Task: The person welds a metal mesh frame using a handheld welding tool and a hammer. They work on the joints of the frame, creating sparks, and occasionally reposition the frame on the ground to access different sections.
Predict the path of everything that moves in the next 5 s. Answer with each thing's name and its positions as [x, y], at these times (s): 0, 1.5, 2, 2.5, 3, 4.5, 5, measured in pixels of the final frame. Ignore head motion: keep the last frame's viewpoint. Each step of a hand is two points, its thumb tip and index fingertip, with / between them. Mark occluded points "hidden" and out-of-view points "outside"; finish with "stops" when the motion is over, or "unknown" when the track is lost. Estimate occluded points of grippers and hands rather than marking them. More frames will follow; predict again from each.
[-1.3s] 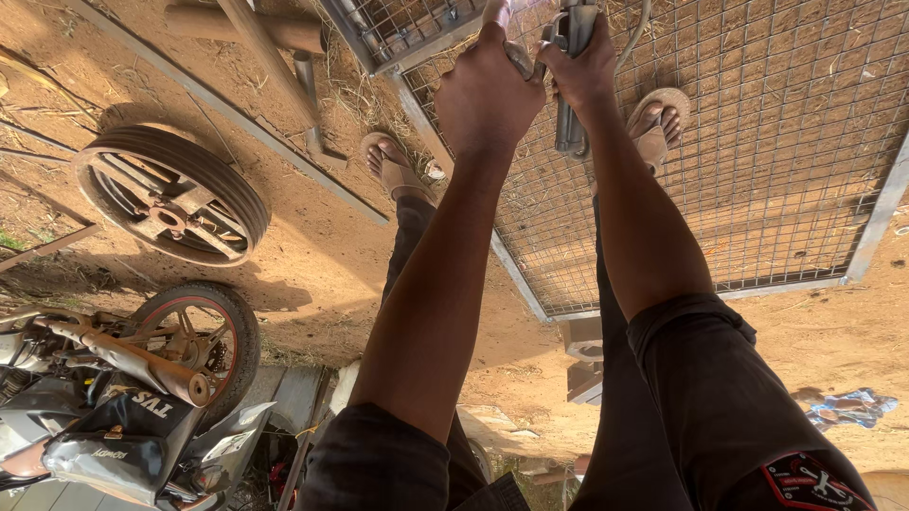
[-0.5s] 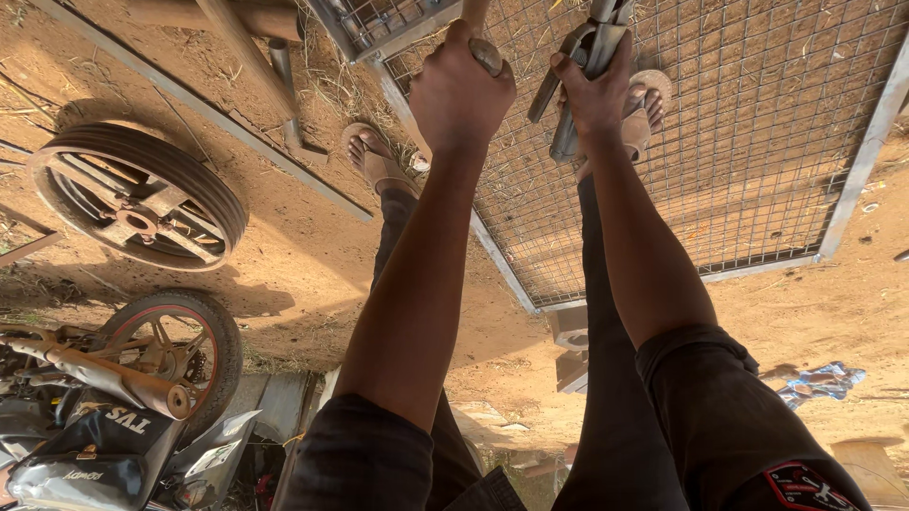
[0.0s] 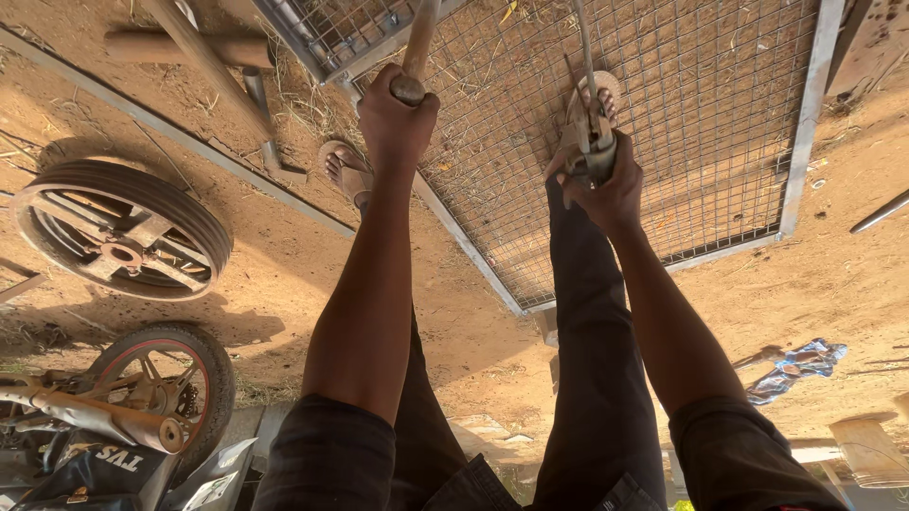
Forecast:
sledgehammer with wooden handle: [418, 54] outside outside outside outside outside outside
welding electrode holder with cable: [595, 142] [736, 99] [733, 78] [746, 27] [775, 7] [780, 1] outside
left hand: [429, 100]/[413, 87] [561, 10]/outside outside unknown
right hand: [562, 177]/[599, 138] [692, 105]/[735, 92] [689, 90]/[723, 71] [702, 44]/[744, 23] [722, 20]/[762, 10] [723, 13]/[770, 3] [726, 7]/outside

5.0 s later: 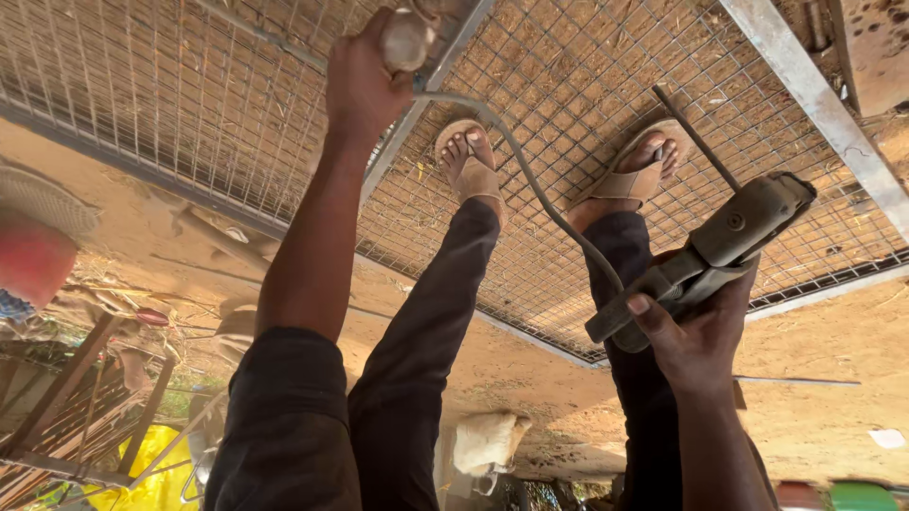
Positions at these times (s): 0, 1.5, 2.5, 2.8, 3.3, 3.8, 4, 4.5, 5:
sledgehammer with wooden handle: [406, 40] [247, 380] [244, 364] [249, 363] stops
welding electrode holder with cable: [704, 260] [599, 86] [605, 74] [609, 72] [611, 72] [611, 69] [607, 70] [614, 80] [606, 89]
left hand: [412, 70]/[401, 14] [270, 328]/[254, 334] [274, 319]/[250, 326] [278, 315]/[252, 325] [279, 315]/[253, 323] [280, 313]/[251, 323] [277, 313]/[252, 321] [281, 313]/[256, 319] [284, 309]/[256, 320]
right hand: [633, 296]/[712, 241] [596, 111]/[616, 80] [601, 99]/[624, 64] [607, 99]/[630, 67] [607, 100]/[628, 69] [604, 101]/[629, 65] [596, 107]/[620, 61] [601, 102]/[625, 71] [596, 120]/[619, 80]

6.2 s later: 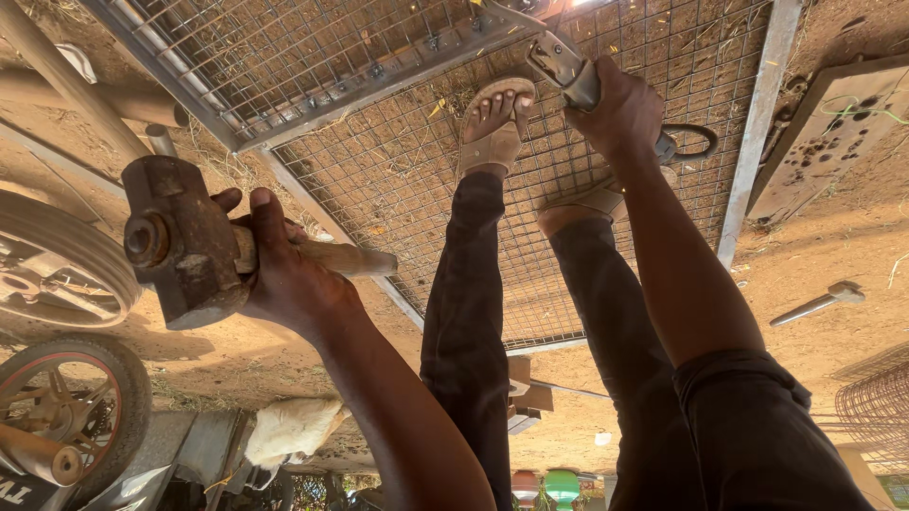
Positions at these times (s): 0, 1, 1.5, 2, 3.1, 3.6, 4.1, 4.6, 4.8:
sledgehammer with wooden handle: [207, 246] [216, 242] [220, 239] [222, 238] [230, 239] [217, 235] stops
welding electrode holder with cable: [581, 81] [586, 78] [588, 75] [590, 74] [598, 65] [611, 60] [610, 51] stops
left hand: [259, 200]/[211, 202] [266, 197]/[218, 202] [271, 195]/[227, 197] [272, 195]/[221, 200] [280, 200]/[213, 208] [269, 197]/[193, 209] [268, 194]/[219, 198] [271, 195]/[185, 205] [271, 193]/[182, 204]
right hand: [567, 108]/[595, 80] [572, 102]/[599, 63] [576, 102]/[603, 70] [577, 101]/[609, 54] [587, 82]/[610, 61] [589, 80]/[623, 62] [588, 63]/[625, 53] stops

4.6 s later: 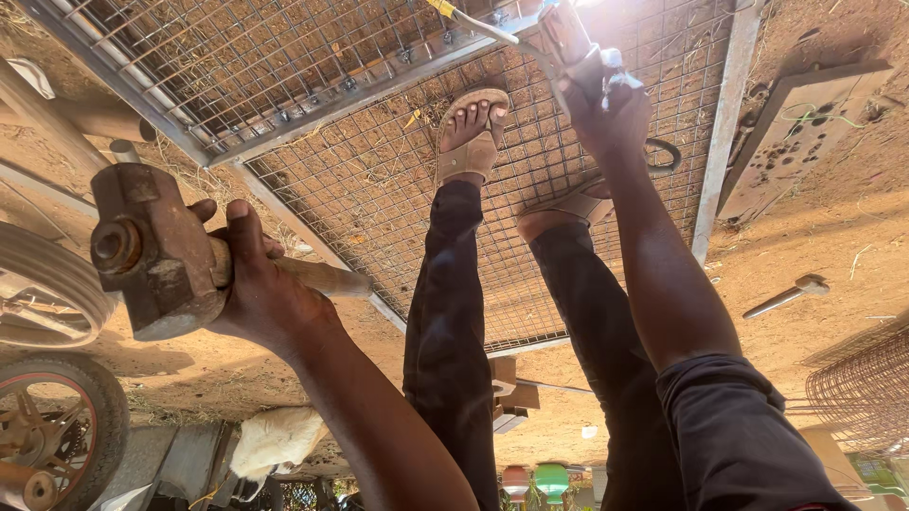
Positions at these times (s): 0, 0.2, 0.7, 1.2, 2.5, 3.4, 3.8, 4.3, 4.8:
sledgehammer with wooden handle: [180, 255] [181, 255] [181, 256] [182, 252] [181, 252] [185, 251] [186, 249] [184, 247] [279, 178]
welding electrode holder with cable: [584, 68] [581, 66] [583, 66] [583, 66] [583, 67] [580, 57] [582, 59] [592, 56] [596, 251]
left hand: [240, 213]/[148, 224] [240, 211]/[145, 222] [239, 215]/[156, 223] [240, 212]/[150, 223] [239, 210]/[160, 215] [245, 212]/[156, 216] [245, 211]/[153, 219] [248, 206]/[158, 214] [338, 176]/[258, 167]
right hand: [563, 78]/[596, 64] [563, 80]/[593, 65] [562, 75]/[595, 63] [561, 78]/[598, 55] [560, 81]/[595, 69] [563, 67]/[591, 64] [567, 69]/[597, 55] [571, 65]/[598, 56] [594, 254]/[590, 228]

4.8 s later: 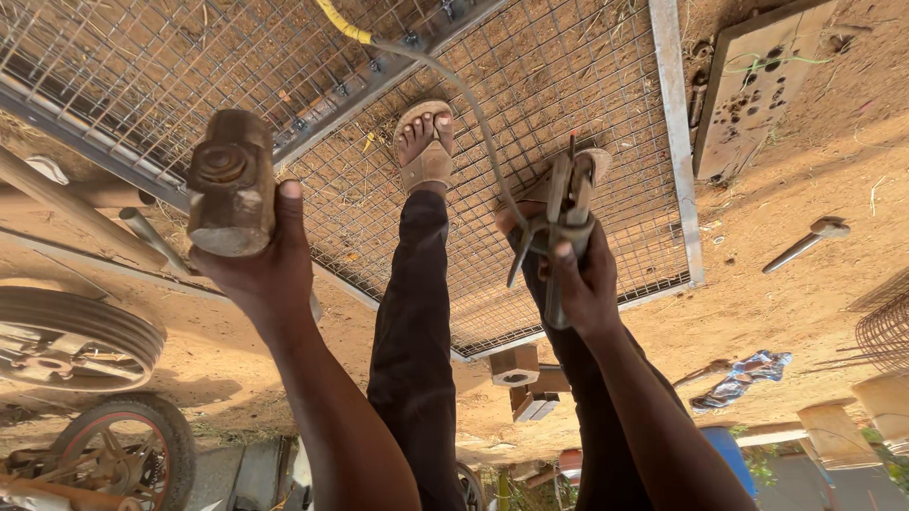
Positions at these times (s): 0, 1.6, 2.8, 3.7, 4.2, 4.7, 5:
sledgehammer with wooden handle: [236, 192] hidden outside [327, 45] [92, 201] [119, 176] [110, 174]
welding electrode holder with cable: [564, 234] [551, 216] [568, 188] [541, 180] [536, 22] outside [528, 1]
right hand: [559, 237]/[558, 213] [550, 238]/[544, 224] [560, 216]/[558, 196] [526, 188]/[547, 162] [522, 33]/[545, 26] outside [511, 7]/[541, 2]

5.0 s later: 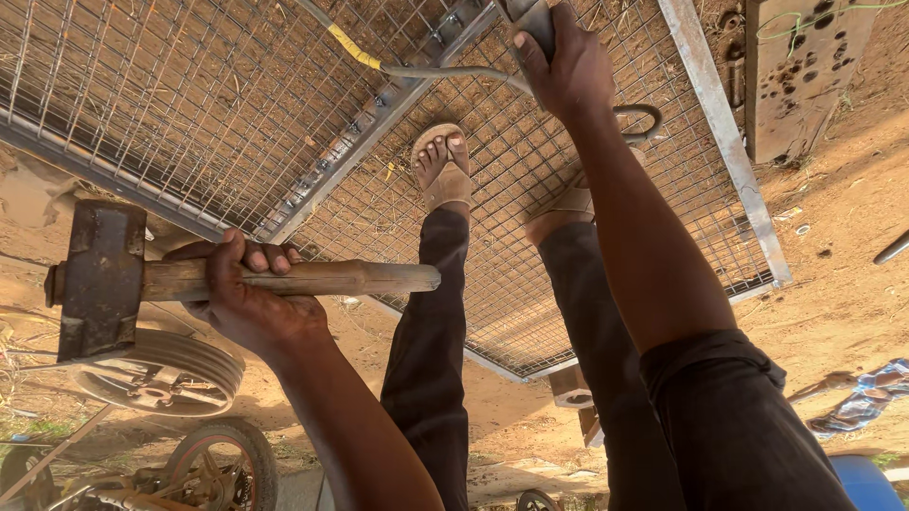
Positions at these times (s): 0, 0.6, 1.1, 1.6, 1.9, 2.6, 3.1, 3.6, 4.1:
sledgehammer with wooden handle: [162, 280] [162, 277] [164, 273] [166, 268] [164, 268] [170, 267] [170, 263] [176, 260] [177, 255]
welding electrode holder with cable: [533, 27] [535, 32] [539, 33] [544, 29] [549, 30] [555, 37] [551, 33] [556, 41] [567, 38]
left hand: [229, 238]/[220, 245] [233, 236]/[205, 245] [235, 234]/[203, 239] [237, 230]/[203, 241] [235, 231]/[201, 240] [242, 230]/[203, 240] [241, 228]/[204, 243] [249, 227]/[214, 238] [251, 223]/[215, 237]
right hand: [515, 38]/[547, 23] [518, 50]/[557, 27] [525, 46]/[560, 19] [526, 43]/[557, 25] [532, 42]/[569, 14] [538, 47]/[555, 47] [536, 45]/[563, 13] [557, 62]/[571, 44] [564, 50]/[586, 38]

